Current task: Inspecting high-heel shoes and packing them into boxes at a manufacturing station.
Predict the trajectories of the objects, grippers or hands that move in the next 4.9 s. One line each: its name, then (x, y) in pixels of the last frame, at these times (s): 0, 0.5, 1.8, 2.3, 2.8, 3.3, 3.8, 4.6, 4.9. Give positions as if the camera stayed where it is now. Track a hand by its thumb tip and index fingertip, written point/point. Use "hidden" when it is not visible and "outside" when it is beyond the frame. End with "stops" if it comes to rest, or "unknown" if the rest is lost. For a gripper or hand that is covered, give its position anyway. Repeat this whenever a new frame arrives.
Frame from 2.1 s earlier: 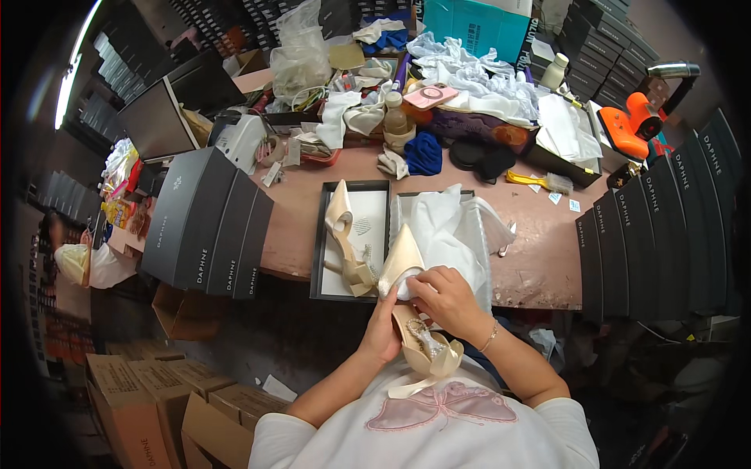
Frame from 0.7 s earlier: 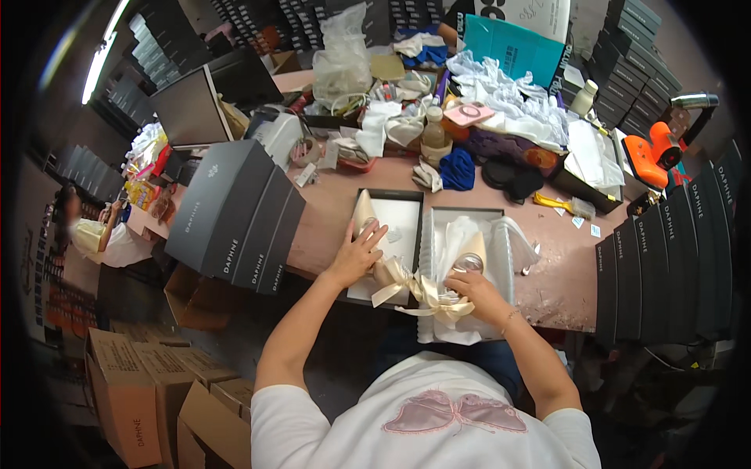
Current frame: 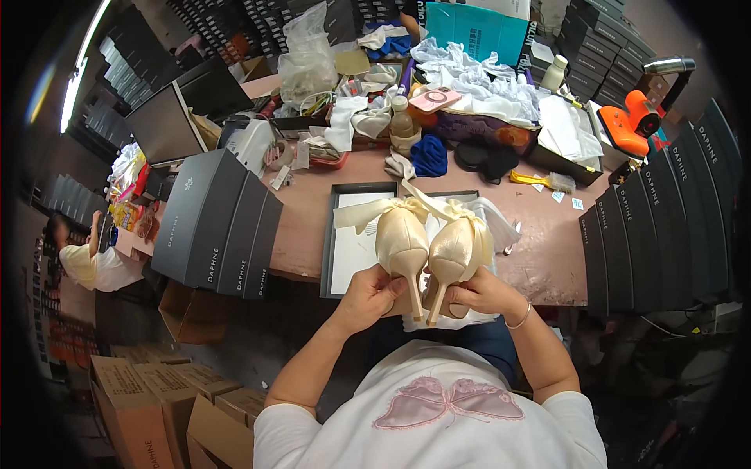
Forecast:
cream high-heel shoe: (455, 258) (452, 274) (463, 281) (458, 274) (449, 296) (440, 307) (441, 305) (419, 282) (422, 282)
cream high-heel shoe: (402, 252) (401, 276) (371, 241) (366, 228) stops
small white cleaning cloth: (400, 165) (400, 165) (400, 165) (400, 165) (400, 165) (400, 165) (400, 165) (400, 165) (417, 172)
left hand: (403, 280)/(408, 271) (396, 264)/(413, 263) (371, 229)/(379, 235) (426, 271)/(425, 241) (446, 265)/(454, 246) (445, 302)/(450, 257) (431, 293)/(446, 249) (440, 276)/(425, 240) (440, 277)/(425, 241)
right hand: (441, 294)/(432, 283) (449, 267)/(424, 272) (463, 283)/(435, 267) (455, 282)/(434, 263) (434, 307)/(418, 297) (423, 319)/(411, 312) (429, 311)/(411, 314) (417, 177)/(417, 173) (439, 170)/(437, 153)

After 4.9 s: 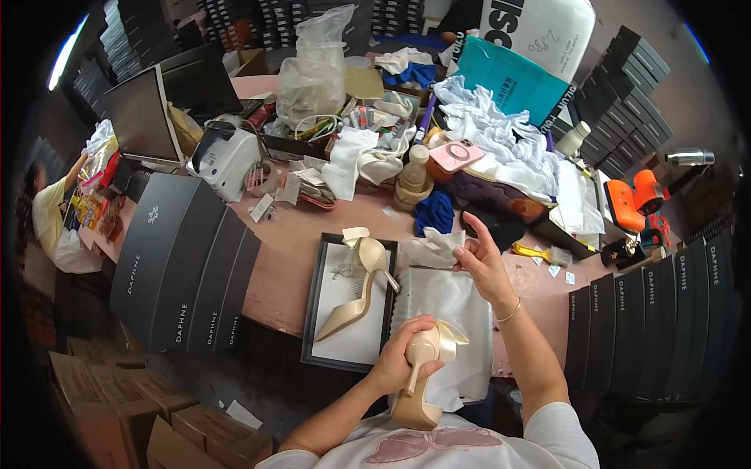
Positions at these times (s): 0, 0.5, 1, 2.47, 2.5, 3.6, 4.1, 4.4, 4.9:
cream high-heel shoe: (421, 369) (425, 386) (422, 373) (410, 363) (411, 363) (414, 374) (439, 403) (446, 411) (442, 411)
small white cleaning cloth: (434, 249) (495, 286) (443, 313) (423, 165) (423, 164) (429, 180) (487, 436) (471, 421) (468, 420)
clear plastic bottle: (414, 171) (414, 171) (414, 171) (415, 174) (415, 173) (422, 170) (434, 180) stops
left hand: (441, 366)/(430, 326) (445, 384)/(436, 342) (444, 365)/(430, 327) (431, 355)/(418, 318) (431, 355)/(418, 318) (434, 382)/(422, 332) (450, 408)/(455, 360) (454, 413)/(465, 373) (450, 411)/(458, 373)
right hand: (457, 249)/(457, 226) (521, 284)/(521, 278) (431, 316)/(431, 298) (423, 167)/(426, 149) (422, 167)/(425, 149) (435, 169)/(434, 161) (467, 419)/(468, 409) (453, 424)/(459, 413) (450, 421)/(456, 415)

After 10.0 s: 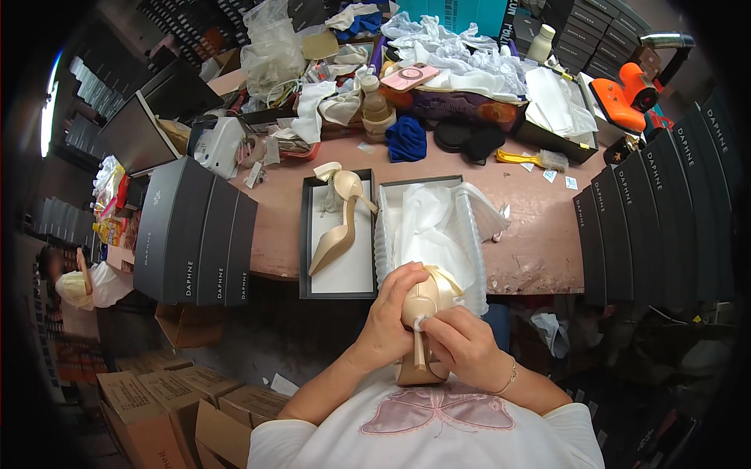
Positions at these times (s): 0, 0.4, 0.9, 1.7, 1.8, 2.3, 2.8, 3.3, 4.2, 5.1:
cream high-heel shoe: (419, 322) (420, 322) (421, 322) (421, 322) (421, 321) (413, 312) (413, 382) (410, 382) (413, 383) (409, 375)
small white cleaning cloth: (420, 322) (422, 314) (422, 310) (422, 310) (425, 313) (463, 333) (459, 369) (444, 380) (445, 376) (445, 366)
right hand: (430, 335)/(422, 317) (431, 332)/(425, 313) (433, 331)/(426, 311) (434, 330)/(428, 311) (432, 331)/(427, 314) (470, 330)/(467, 322) (459, 382)/(457, 372) (441, 391)/(439, 379) (444, 389)/(442, 378) (444, 377)/(442, 367)

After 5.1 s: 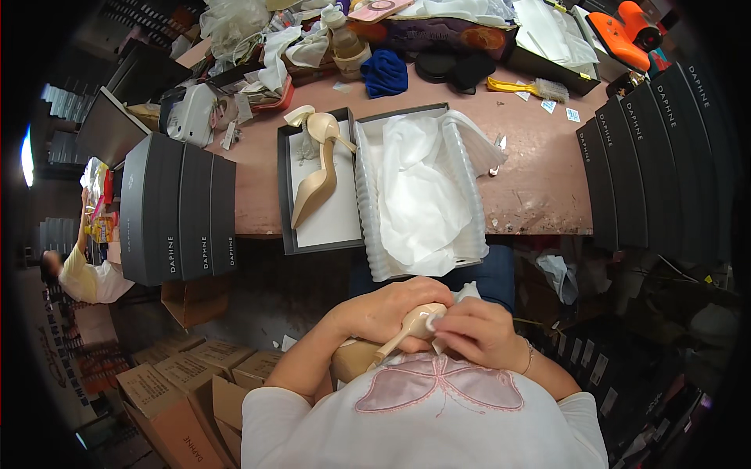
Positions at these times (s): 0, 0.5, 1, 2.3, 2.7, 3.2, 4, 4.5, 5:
cream high-heel shoe: (402, 332) (408, 342) (407, 347) (410, 346) (410, 346) (384, 241) (421, 275) stops
small white cleaning cloth: (441, 321) (456, 324) (445, 331) (459, 327) (449, 331) (472, 283) (427, 279) (420, 285) (418, 293)
left hand: (420, 351)/(451, 306) (428, 348)/(444, 318) (429, 351)/(450, 320) (430, 350)/(448, 322) (429, 352)/(452, 321) (419, 246)/(405, 178) (432, 282)/(419, 226) (429, 280)/(425, 228) (428, 280)/(426, 229)
right hand: (441, 334)/(437, 323) (441, 327)/(442, 318) (440, 335)/(442, 325) (445, 328)/(448, 320) (443, 334)/(444, 325) (464, 266)/(471, 256) (431, 285)/(429, 275) (434, 298)/(423, 281) (435, 301)/(423, 283)

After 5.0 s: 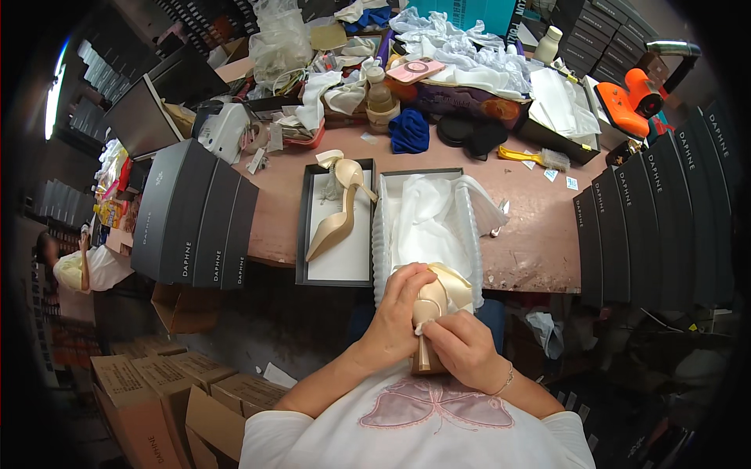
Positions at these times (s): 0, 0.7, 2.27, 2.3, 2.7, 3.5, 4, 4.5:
cream high-heel shoe: (426, 317) (429, 314) (432, 286) (431, 283) (425, 275) (430, 277) (425, 280) (434, 299)
small white cleaning cloth: (421, 328) (424, 312) (414, 131) (408, 124) (393, 95) (450, 105) (387, 99) (515, 301)
clear plastic bottle: (379, 93) (379, 93) (379, 93) (379, 93) (377, 94) (411, 69) (369, 86) (372, 86)
left hand: (429, 320)/(434, 275) (432, 319)/(434, 273) (448, 289)/(432, 235) (448, 289)/(431, 234) (444, 281)/(426, 228) (451, 281)/(433, 229) (445, 283)/(428, 230) (450, 303)/(434, 251)
right hand: (434, 337)/(427, 319) (437, 331)/(430, 315) (399, 84)/(399, 82) (396, 81)/(396, 79) (381, 77)/(383, 72) (461, 66)/(475, 66) (385, 82)/(384, 76) (516, 278)/(513, 271)

